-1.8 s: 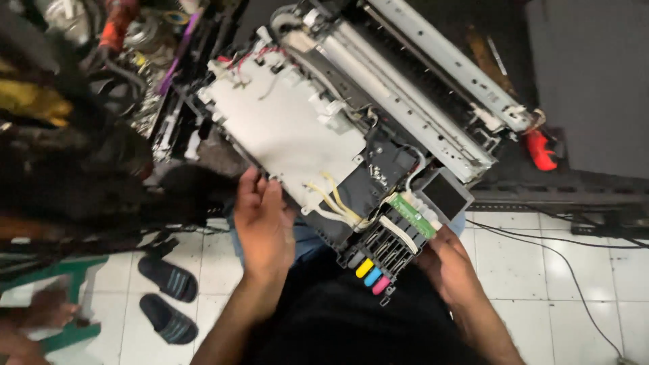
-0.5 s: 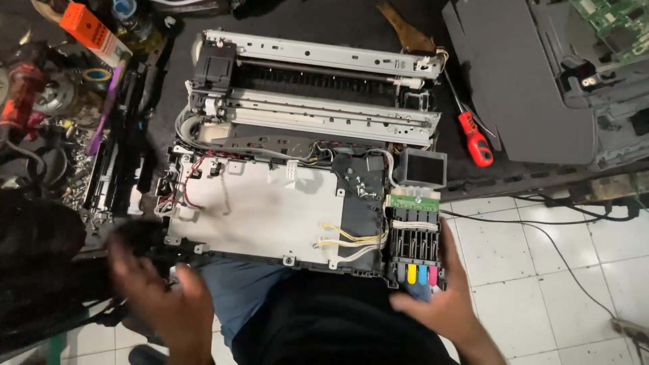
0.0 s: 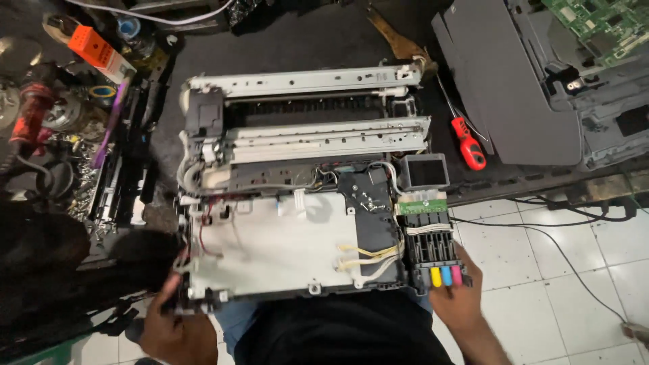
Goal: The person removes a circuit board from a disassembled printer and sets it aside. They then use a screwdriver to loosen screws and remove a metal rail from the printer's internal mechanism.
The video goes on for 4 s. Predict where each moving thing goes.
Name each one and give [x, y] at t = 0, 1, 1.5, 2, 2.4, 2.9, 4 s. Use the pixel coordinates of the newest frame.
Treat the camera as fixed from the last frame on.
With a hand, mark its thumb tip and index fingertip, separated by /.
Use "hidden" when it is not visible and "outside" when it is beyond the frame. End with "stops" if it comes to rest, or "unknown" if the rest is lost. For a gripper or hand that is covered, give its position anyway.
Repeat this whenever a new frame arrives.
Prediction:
disassembled printer chassis: [309, 182] [304, 141] stops
black print head carriage: [206, 117] [206, 117] [206, 117] [233, 81] [257, 89] stops
left hand: [181, 293]/[175, 276] [162, 231]/[159, 201] [208, 151]/[189, 141] [250, 139]/[240, 142] [162, 130]/[155, 114] [185, 124]/[183, 123] [184, 122]/[191, 132]
right hand: [428, 275]/[422, 262] [519, 217]/[519, 203] unknown

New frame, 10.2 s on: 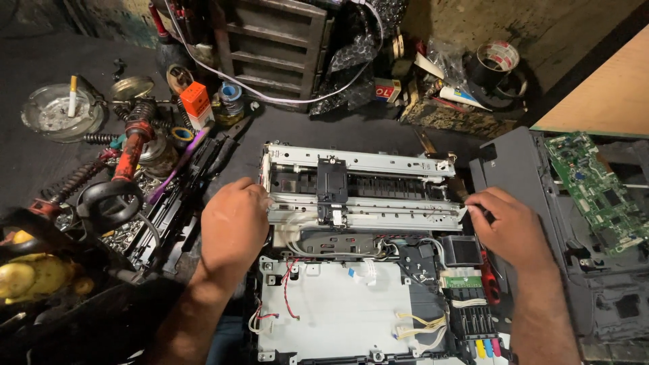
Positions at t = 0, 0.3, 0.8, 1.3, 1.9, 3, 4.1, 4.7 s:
black print head carriage: [332, 182] [332, 182] [332, 182] [332, 182] [332, 182] [332, 182] [347, 182] [369, 185]
left hand: [267, 199]/[262, 207] [267, 201]/[264, 206] [266, 199]/[262, 207] [267, 200]/[264, 206] [264, 197]/[264, 205] [282, 223]/[288, 210] [316, 221]/[336, 208] [330, 227]/[337, 219]
right hand: [474, 210]/[469, 205] [474, 208]/[470, 207] [470, 207]/[467, 212] [468, 205]/[465, 208] [467, 200]/[461, 198] [540, 222]/[552, 220] [531, 259]/[537, 251] [530, 253]/[535, 242]

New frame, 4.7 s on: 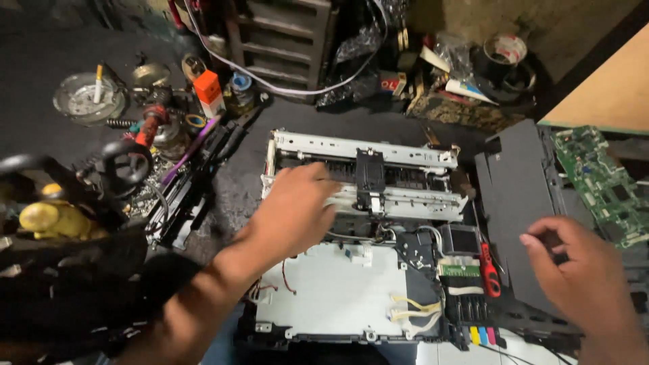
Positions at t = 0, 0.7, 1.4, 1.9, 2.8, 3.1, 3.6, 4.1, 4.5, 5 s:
thin clear encoder strip: hidden [352, 194] [356, 192] [356, 192] [359, 190] [361, 195] [369, 191] [402, 194] [405, 194] [367, 198]
left hand: [327, 207]/[335, 200] [266, 199]/[264, 195] [272, 193]/[261, 192] [271, 190]/[261, 193] [259, 185]/[254, 188] [256, 191]/[257, 184] [279, 183]/[276, 166] [340, 194]/[341, 175] [323, 186]/[325, 192] [253, 224]/[266, 225]
right hand: [526, 241]/[532, 231] [466, 221]/[459, 209] [458, 208]/[453, 200] [459, 207]/[452, 200] [464, 216]/[461, 201] [466, 216]/[461, 203] [470, 218]/[469, 204] [476, 215]/[471, 208] [480, 217]/[477, 211] [476, 224]/[473, 214]

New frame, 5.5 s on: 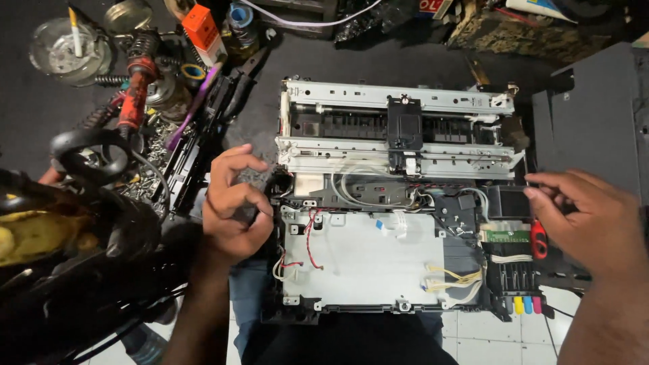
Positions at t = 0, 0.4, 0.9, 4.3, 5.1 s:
left hand: [264, 212]/[266, 216] [242, 184]/[237, 190] [241, 172]/[227, 149] [228, 101]/[241, 105] [202, 168]/[186, 120]
right hand: [532, 189]/[528, 178] [532, 196]/[529, 184] [533, 204]/[531, 192] [528, 225]/[528, 228] [520, 229]/[522, 223]

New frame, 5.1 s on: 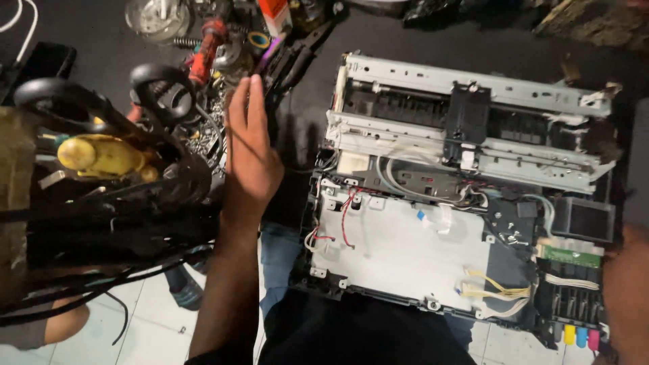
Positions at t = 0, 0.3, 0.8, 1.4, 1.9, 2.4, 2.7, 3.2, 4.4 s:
thin clear encoder strip: hidden hidden hidden hidden [548, 225] [502, 223] [498, 221] [465, 204] [407, 131]
left hand: [262, 130]/[255, 80] [255, 176]/[246, 112] [302, 189]/[326, 175] [383, 180]/[405, 162] [419, 197]/[422, 188] [393, 183]/[406, 196] [403, 185]/[407, 195] [405, 190]/[403, 192] [326, 128]/[321, 114]
right hand: [591, 253]/[596, 247] [588, 245]/[591, 242] [621, 260]/[615, 263] [626, 250]/[620, 231] outside [591, 276]/[592, 276] [575, 276]/[577, 273] [518, 271]/[515, 232] [487, 154]/[480, 135]

